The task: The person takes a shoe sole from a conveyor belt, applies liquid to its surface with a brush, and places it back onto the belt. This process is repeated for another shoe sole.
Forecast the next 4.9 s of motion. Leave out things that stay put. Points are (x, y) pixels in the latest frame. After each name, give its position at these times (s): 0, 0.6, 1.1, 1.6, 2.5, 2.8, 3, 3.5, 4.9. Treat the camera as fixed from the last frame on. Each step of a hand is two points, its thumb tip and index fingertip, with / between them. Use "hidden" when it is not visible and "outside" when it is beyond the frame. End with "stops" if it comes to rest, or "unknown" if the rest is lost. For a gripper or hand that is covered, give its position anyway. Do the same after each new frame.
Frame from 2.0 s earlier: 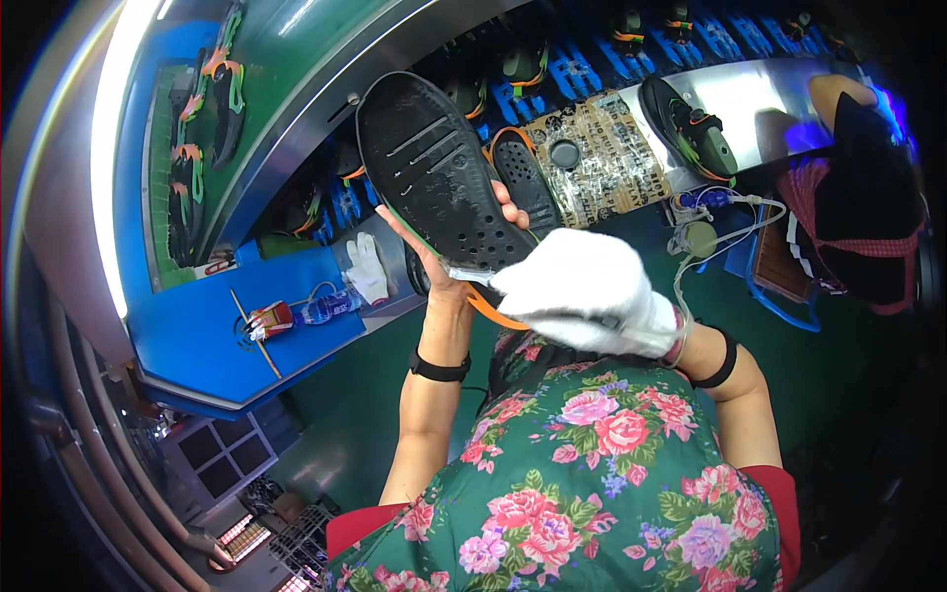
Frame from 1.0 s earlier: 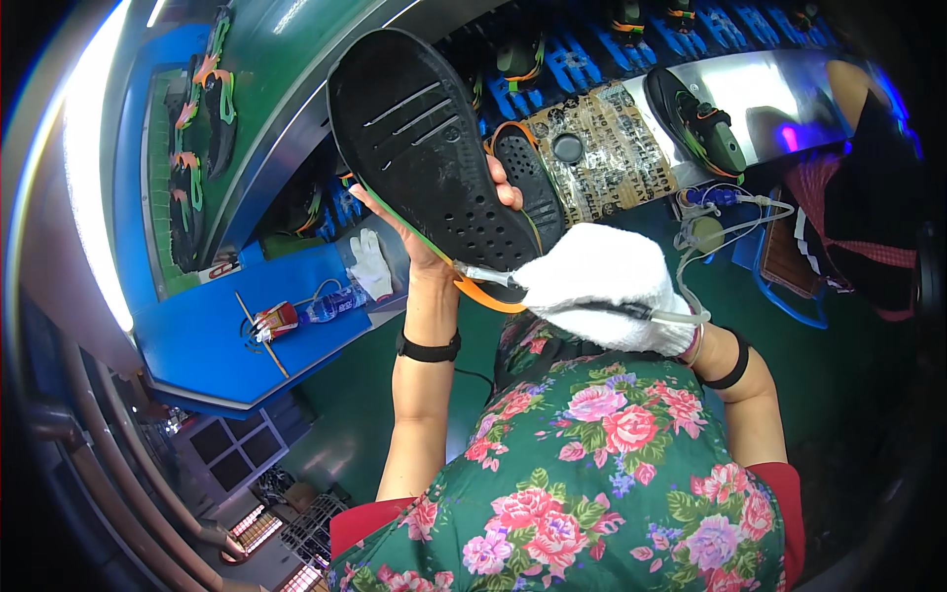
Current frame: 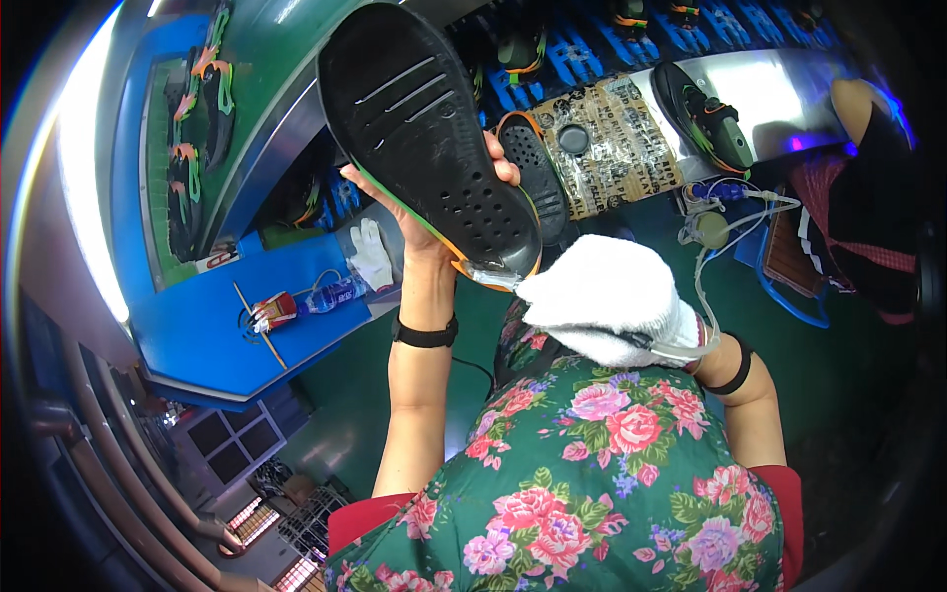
black shoe sole with orange and green trim: (426, 145) (434, 150) (502, 169) (538, 182) (526, 193) (540, 201) (548, 204) (517, 182) (427, 143)
glue brush with feed tube: (562, 303) (562, 300) (557, 330) (583, 305) (617, 249) (593, 201) (578, 177) (537, 228) (524, 282)
left hand: (328, 184)/(469, 123) (338, 184)/(474, 126) (381, 159)/(532, 142) (463, 128)/(557, 156) (446, 232)/(512, 189) (466, 222)/(558, 176) (500, 221)/(578, 185) (473, 215)/(558, 184) (381, 180)/(486, 102)
right hand: (546, 323)/(529, 312) (551, 314)/(538, 300) (562, 346)/(543, 339) (575, 328)/(558, 322) (594, 258)/(586, 236) (594, 230)/(574, 210) (585, 221)/(545, 180) (547, 250)/(511, 223) (526, 303)/(504, 295)

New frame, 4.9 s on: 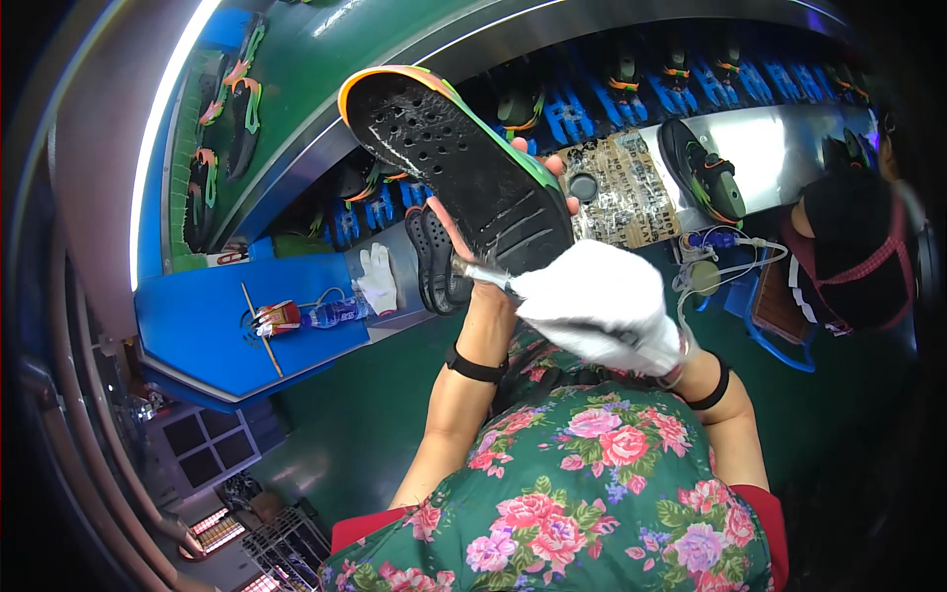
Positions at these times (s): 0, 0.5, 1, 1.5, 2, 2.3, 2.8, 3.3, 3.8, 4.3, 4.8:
black shoe sole with orange and green trim: (466, 170) (467, 173) (509, 183) (570, 194) (548, 178) (531, 196) (521, 217) (298, 138) hidden hidden hidden
glue brush with feed tube: (545, 299) (564, 283) (564, 331) (574, 330) (560, 323) (574, 296) (565, 267) (601, 231) (602, 249) (662, 240) (701, 266)
left hand: (419, 198)/(522, 141) (408, 203)/(497, 137) (430, 203)/(546, 169) (484, 208)/(543, 194) (477, 183)/(544, 175) (477, 195)/(542, 189) (473, 219)/(533, 209) (236, 178)/(304, 99) (266, 139)/(298, 99) outside outside
right hand: (543, 320)/(528, 307) (559, 300)/(550, 285) (567, 352)/(548, 342) (576, 355)/(563, 346) (560, 347)/(551, 335) (572, 317)/(563, 296) (556, 280)/(534, 275) (607, 240)/(602, 216) (598, 250)/(595, 233) (664, 245)/(663, 229) (697, 264)/(697, 248)

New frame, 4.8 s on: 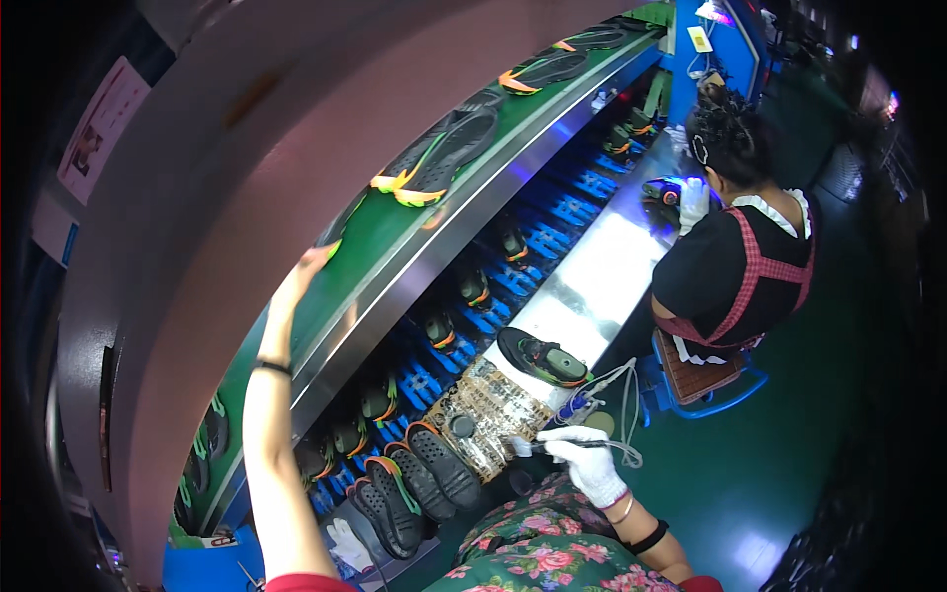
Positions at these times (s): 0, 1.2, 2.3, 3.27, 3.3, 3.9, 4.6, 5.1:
black shoe sole with orange and green trim: (340, 225) (412, 486) (400, 489) (390, 490) (387, 492) (361, 487) (344, 490) (337, 496)
glue brush with feed tube: (555, 445) (405, 497) (377, 516) (399, 527) (397, 526) (416, 538) (419, 539) (427, 534)
left hand: (329, 260)/(318, 248) (366, 504)/(402, 469) (365, 513)/(398, 466) (358, 511)/(392, 472) (355, 514)/(389, 476) (334, 511)/(391, 483) (312, 517)/(371, 484) (327, 515)/(371, 490)
right hand: (551, 447)/(545, 435) (412, 507)/(396, 493) (392, 518)/(369, 510) (410, 530)/(391, 527) (411, 532)/(394, 528) (418, 547)/(399, 542) (427, 549)/(411, 544) (436, 543)/(426, 538)

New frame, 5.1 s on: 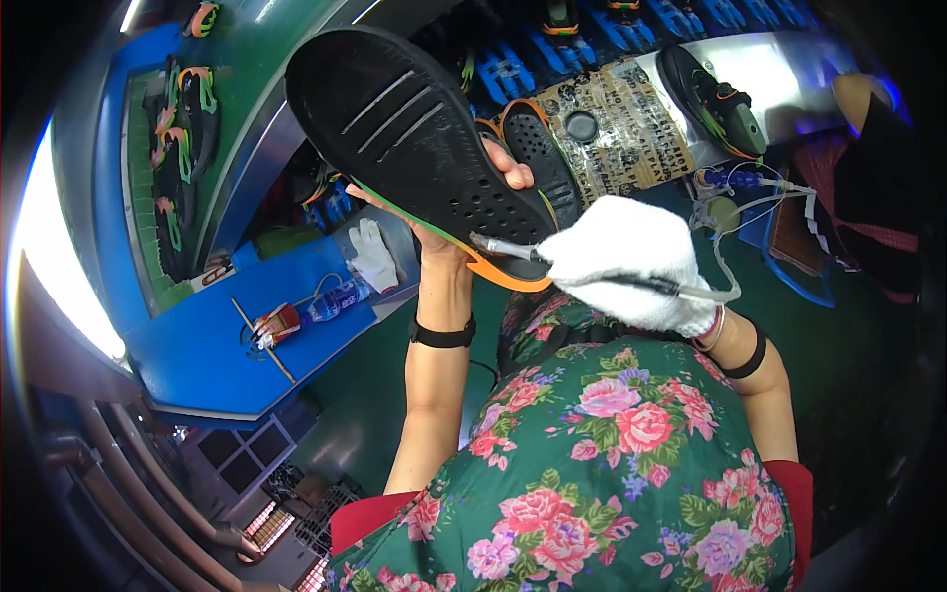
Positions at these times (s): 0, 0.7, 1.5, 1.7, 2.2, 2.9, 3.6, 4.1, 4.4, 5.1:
black shoe sole with orange and green trim: (417, 154) (434, 155) (462, 144) (467, 142) (524, 162) (536, 177) (523, 186) (543, 186) (523, 184) (469, 156)
glue brush with feed tube: (565, 263) (572, 296) (594, 272) (588, 279) (578, 322) (617, 192) (607, 226) (559, 173) (549, 167) (548, 191)
left hand: (386, 191)/(485, 155) (344, 200)/(494, 154) (360, 181)/(503, 125) (357, 169)/(510, 117) (401, 139)/(552, 136) (496, 155)/(557, 150) (438, 218)/(524, 168) (501, 199)/(568, 167) (470, 205)/(552, 167) (419, 175)/(495, 110)
right hand: (569, 283)/(565, 270) (573, 316)/(561, 304) (591, 289)/(596, 283) (586, 286)/(586, 276) (584, 342)/(565, 335) (617, 202)/(606, 179) (597, 237)/(591, 218) (576, 218)/(525, 185) (573, 224)/(528, 185) (556, 222)/(541, 202)

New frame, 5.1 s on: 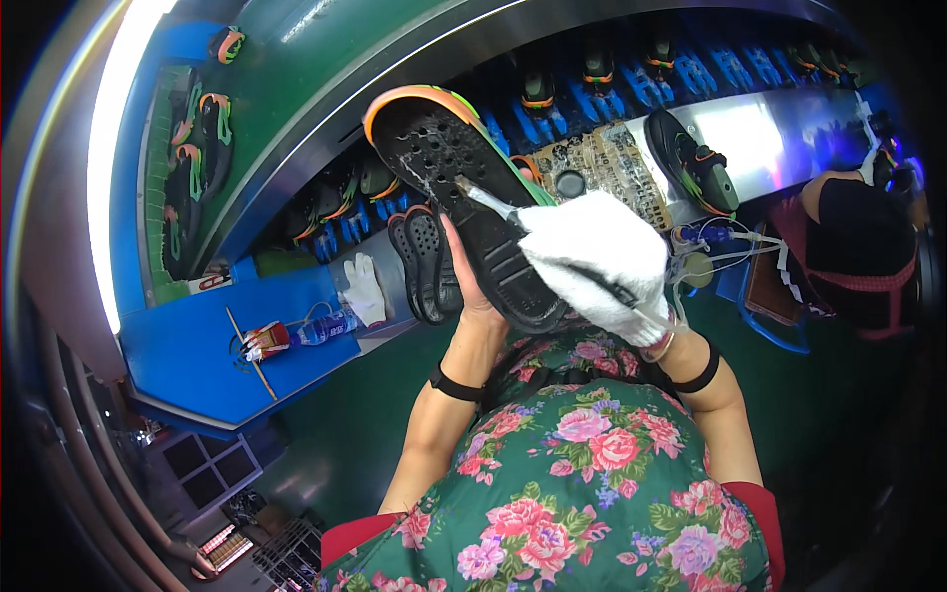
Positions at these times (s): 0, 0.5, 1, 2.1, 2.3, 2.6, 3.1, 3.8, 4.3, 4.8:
black shoe sole with orange and green trim: (473, 204) (453, 182) (450, 185) (541, 186) (550, 184) (516, 171) (523, 203) (476, 199) (251, 171) hidden
glue brush with feed tube: (540, 237) (530, 293) (542, 293) (546, 329) (547, 317) (537, 314) (573, 235) (531, 293) (569, 234) (584, 237)
left hand: (428, 216)/(500, 166) (413, 202)/(501, 157) (400, 197)/(479, 146) (460, 188)/(528, 178) (464, 184)/(525, 178) (444, 177)/(526, 166) (468, 200)/(537, 197) (420, 210)/(484, 184) (202, 173)/(242, 107) outside
right hand: (545, 263)/(534, 244) (523, 313)/(506, 302) (538, 307)/(530, 292) (552, 352)/(535, 344) (545, 341)/(516, 328) (534, 330)/(525, 321) (570, 244)/(562, 230) (518, 302)/(506, 291) (578, 235)/(571, 218) (582, 238)/(572, 223)

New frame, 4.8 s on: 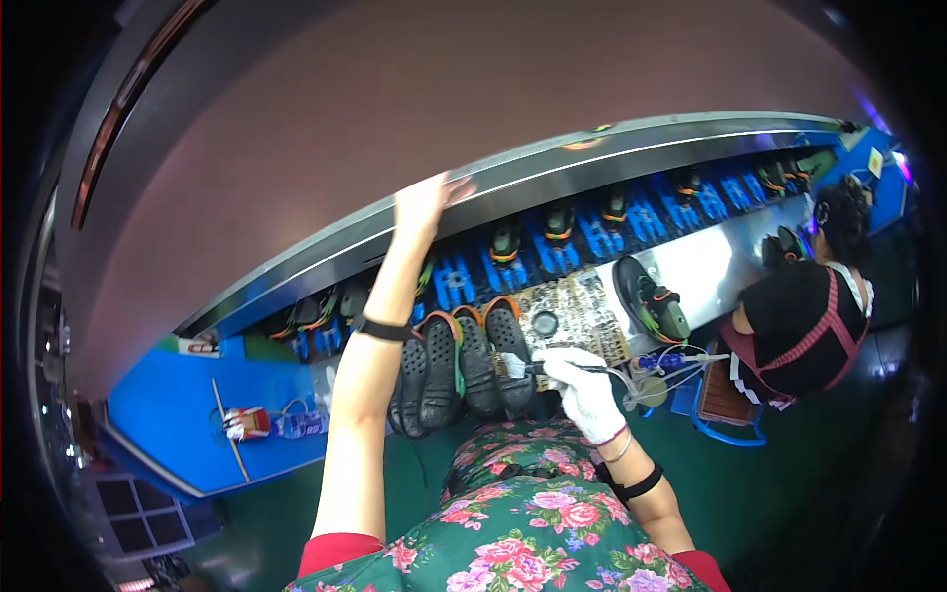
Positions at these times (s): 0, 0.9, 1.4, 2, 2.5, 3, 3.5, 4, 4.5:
black shoe sole with orange and green trim: hidden (402, 242) (502, 336) (503, 379) (502, 386) (481, 370) (463, 370) (457, 371) (443, 368)
glue brush with feed tube: (553, 367) (601, 368) (578, 359) (537, 356) (525, 366) (491, 413) (505, 403) (509, 428) (515, 438)
left hand: (455, 143)/(441, 131) (402, 316)/(343, 284) (506, 376)/(517, 323) (435, 380)/(502, 345) (448, 393)/(510, 356) (452, 394)/(499, 362) (415, 379)/(473, 347) (397, 376)/(484, 355) (379, 380)/(484, 371)
right hand: (552, 368)/(544, 356) (597, 371)/(588, 359) (587, 372)/(582, 351) (539, 376)/(532, 358) (532, 388)/(519, 373) (510, 435)/(486, 419) (510, 422)/(497, 406) (502, 441)/(483, 434) (507, 453)/(499, 443)

